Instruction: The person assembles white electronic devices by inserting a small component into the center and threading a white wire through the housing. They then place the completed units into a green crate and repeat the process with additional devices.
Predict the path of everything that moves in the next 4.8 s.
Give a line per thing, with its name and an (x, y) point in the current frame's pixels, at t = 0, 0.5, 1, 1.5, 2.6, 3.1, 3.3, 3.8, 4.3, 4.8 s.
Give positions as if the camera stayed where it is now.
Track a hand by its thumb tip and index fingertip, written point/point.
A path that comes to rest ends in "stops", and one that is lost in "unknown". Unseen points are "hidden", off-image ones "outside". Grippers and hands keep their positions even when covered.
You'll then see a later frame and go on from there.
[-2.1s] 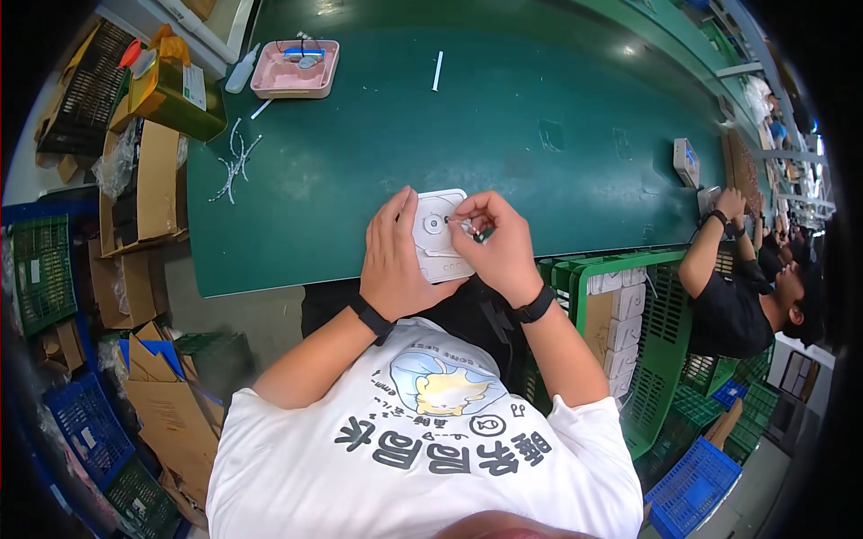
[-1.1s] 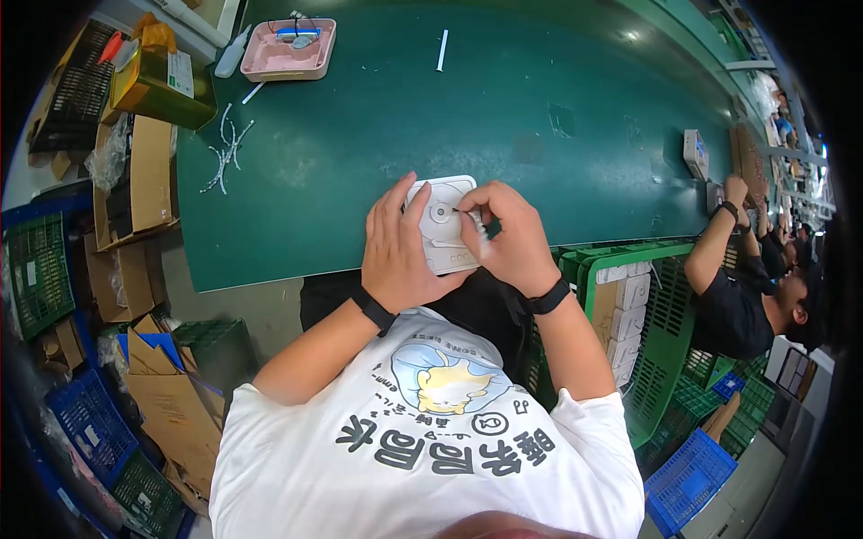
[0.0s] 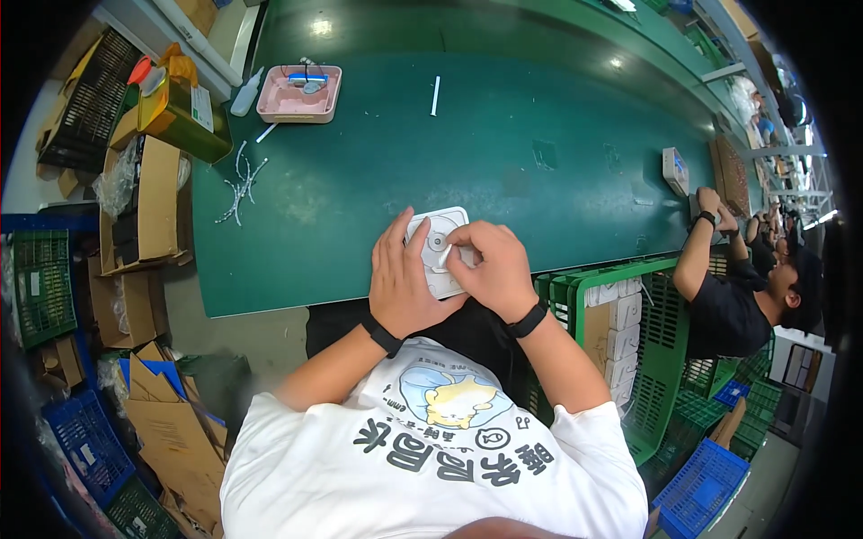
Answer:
white square electronic device: (442, 251) (440, 247) (427, 247) (424, 244) (432, 244) (437, 244) (434, 246) (443, 247) (433, 245) (434, 243)
left hand: (462, 282)/(425, 219) (464, 283)/(426, 218) (460, 286)/(426, 217) (455, 275)/(427, 208) (423, 252)/(419, 243) (440, 288)/(438, 225) (438, 289)/(436, 224) (431, 295)/(446, 240) (430, 295)/(447, 246) (434, 270)/(440, 247)
right hand: (454, 251)/(453, 241) (456, 248)/(457, 243) (449, 241)/(456, 230) (449, 237)/(458, 215) (460, 246)/(443, 227) (445, 257)/(445, 241) (438, 253)/(445, 245) (465, 251)/(470, 242) (460, 243)/(465, 234) (459, 250)/(465, 226)

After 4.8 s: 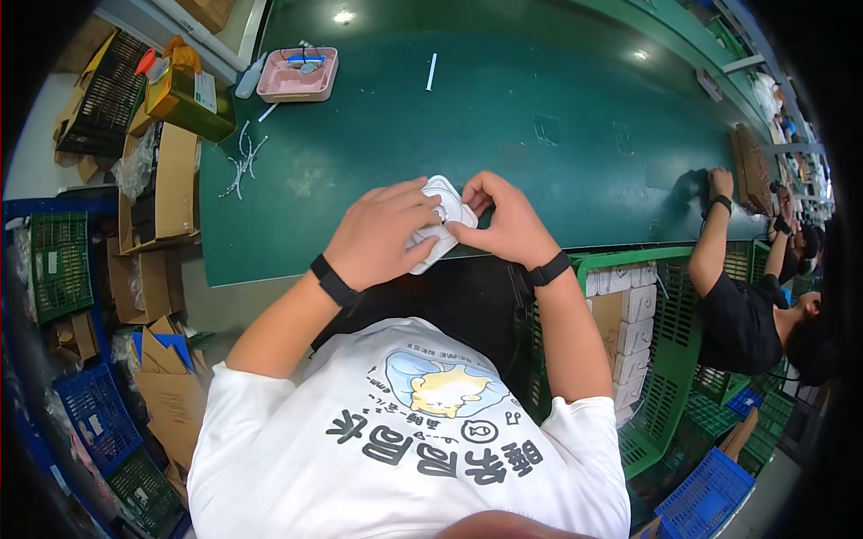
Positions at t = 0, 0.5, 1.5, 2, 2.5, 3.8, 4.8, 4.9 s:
white square electronic device: (440, 222) (442, 217) (435, 223) (437, 225) (434, 220) (698, 158) stops
left hand: (428, 243)/(434, 220) (434, 228)/(430, 225) (440, 221)/(435, 199) (441, 221)/(435, 199) (433, 250)/(434, 197) (446, 249)/(454, 243) stops
right hand: (455, 224)/(462, 200) (453, 220)/(461, 195) (456, 223)/(452, 208) (456, 223)/(453, 210) (467, 231)/(460, 190) (621, 348)/(619, 359) (625, 288)/(636, 294) (628, 292)/(637, 298)

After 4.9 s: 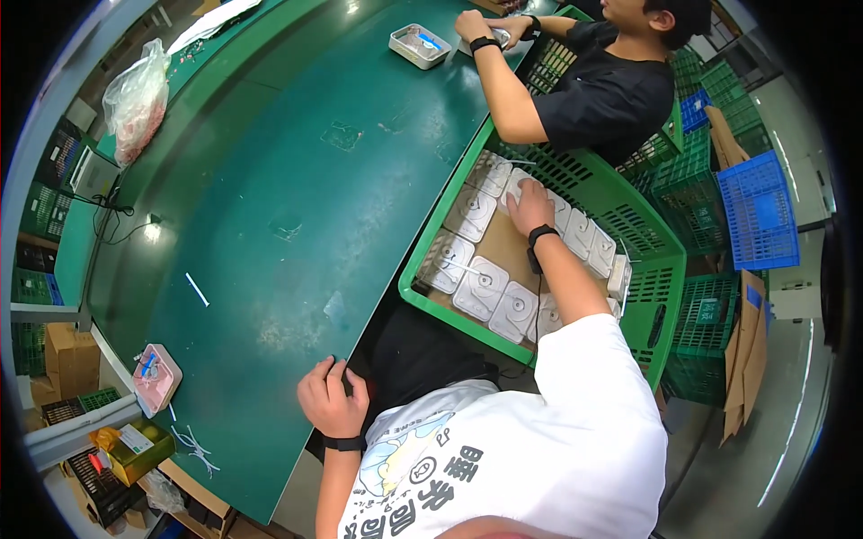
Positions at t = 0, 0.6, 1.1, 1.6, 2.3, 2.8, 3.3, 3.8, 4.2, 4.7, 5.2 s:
white square electronic device: (491, 172) (498, 176) (337, 215) (227, 378) (226, 375) (226, 375) (226, 375) (226, 375) (220, 394) (224, 425) (231, 421)
white square electronic device: (516, 189) (528, 213) (414, 197) (247, 341) (261, 340) (261, 340) (261, 340) (261, 340) (262, 353) (259, 386) (254, 391)
white square electronic device: (471, 214) (471, 214) (471, 214) (471, 214) (472, 214) (518, 200) (517, 196) (488, 190) (241, 316) (233, 370) (233, 370)
white square electronic device: (556, 214) (556, 214) (556, 214) (556, 214) (556, 214) (554, 212) (540, 243) (531, 266) (302, 283) (289, 314) (305, 302)
left hand: (343, 372)/(339, 364) (347, 371)/(343, 367) (355, 363)/(349, 358) (354, 383)/(350, 382) (350, 377)/(349, 375) (347, 372)/(346, 371) (357, 374)/(354, 374) (305, 371)/(281, 361) (298, 372)/(240, 346) (291, 392)/(236, 370) (340, 320)/(274, 277)
right hand: (508, 193)/(520, 186) (510, 182)/(518, 182) (391, 234)/(398, 224) (277, 368)/(276, 355) (472, 218)/(478, 215) (530, 208)/(537, 204) (529, 205)/(534, 205) (541, 199)/(546, 193) (291, 273)/(292, 257) (292, 265)/(287, 243) (317, 261)/(319, 251)

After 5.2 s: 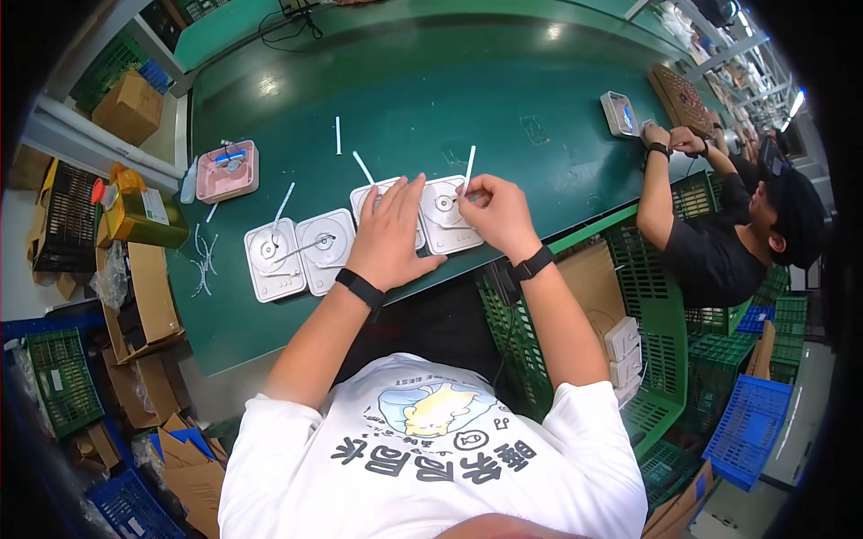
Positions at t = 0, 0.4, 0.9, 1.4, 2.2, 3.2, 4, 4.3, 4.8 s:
left hand: (439, 253)/(423, 179) (439, 257)/(426, 184) (439, 255)/(426, 183) (440, 254)/(427, 183) (440, 254)/(428, 184) (443, 215)/(433, 162) (429, 218)/(420, 214) (440, 255)/(433, 225) (438, 258)/(443, 192)
right hand: (457, 198)/(462, 192) (460, 200)/(465, 196) (460, 205)/(464, 199) (460, 204)/(464, 196) (459, 199)/(461, 188) (456, 199)/(462, 174) (459, 206)/(446, 191) (456, 208)/(443, 197) (449, 220)/(455, 215)

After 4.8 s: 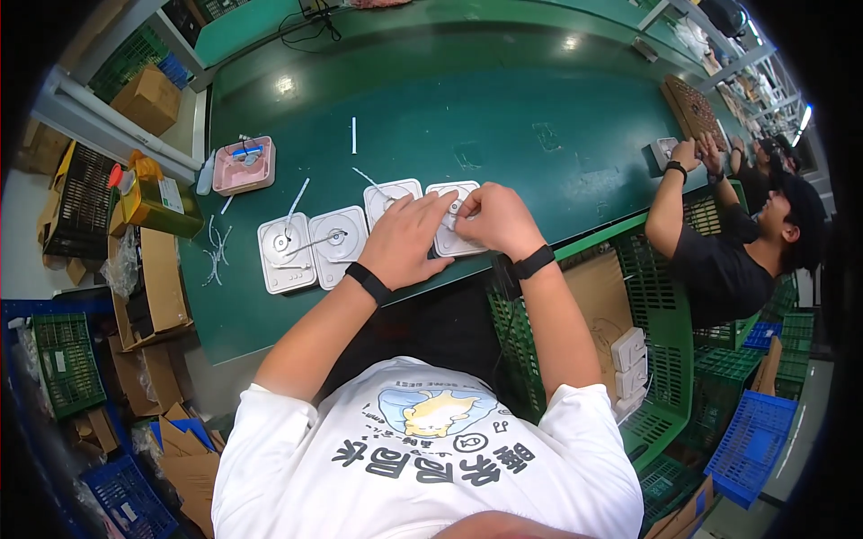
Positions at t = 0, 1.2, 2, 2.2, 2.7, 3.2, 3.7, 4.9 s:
white square electronic device: (391, 208) (391, 208) (391, 208) (391, 208) (391, 208) (391, 208) (364, 220) (425, 265)
white square electronic device: (456, 218) (476, 209) (435, 267) (442, 262) (464, 260) (465, 260) (502, 178) (572, 133)
left hand: (448, 261)/(455, 195) (446, 261)/(457, 217) (433, 280)/(437, 266) (437, 272)/(435, 269) (439, 272)/(435, 254) (443, 259)/(440, 219) (397, 233)/(393, 211) (439, 305)/(394, 235)
right hand: (460, 224)/(467, 220) (464, 216)/(469, 206) (457, 271)/(469, 262) (457, 268)/(469, 259) (454, 268)/(466, 260) (460, 268)/(464, 220) (493, 212)/(518, 158) (446, 263)/(448, 253)

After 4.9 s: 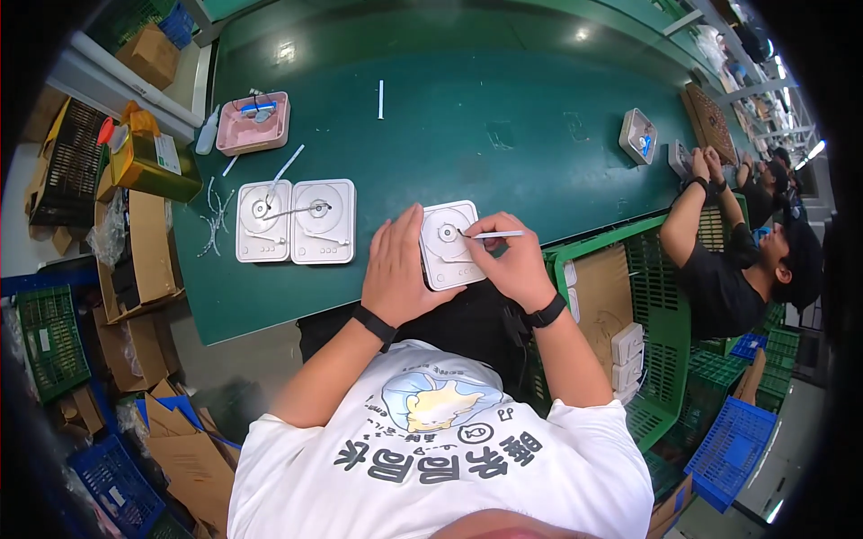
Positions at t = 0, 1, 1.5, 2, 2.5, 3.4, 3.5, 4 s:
left hand: (454, 286)/(417, 209) (454, 281)/(424, 210) (452, 284)/(424, 211) (448, 285)/(423, 211) (451, 287)/(426, 213) (415, 247)/(414, 237) (424, 251)/(420, 242) (441, 281)/(436, 254)
right hand: (468, 243)/(470, 232) (467, 232)/(472, 226) (462, 235)/(467, 230) (457, 237)/(463, 230) (463, 240)/(467, 229) (459, 248)/(445, 226) (461, 248)/(445, 226) (459, 252)/(439, 233)

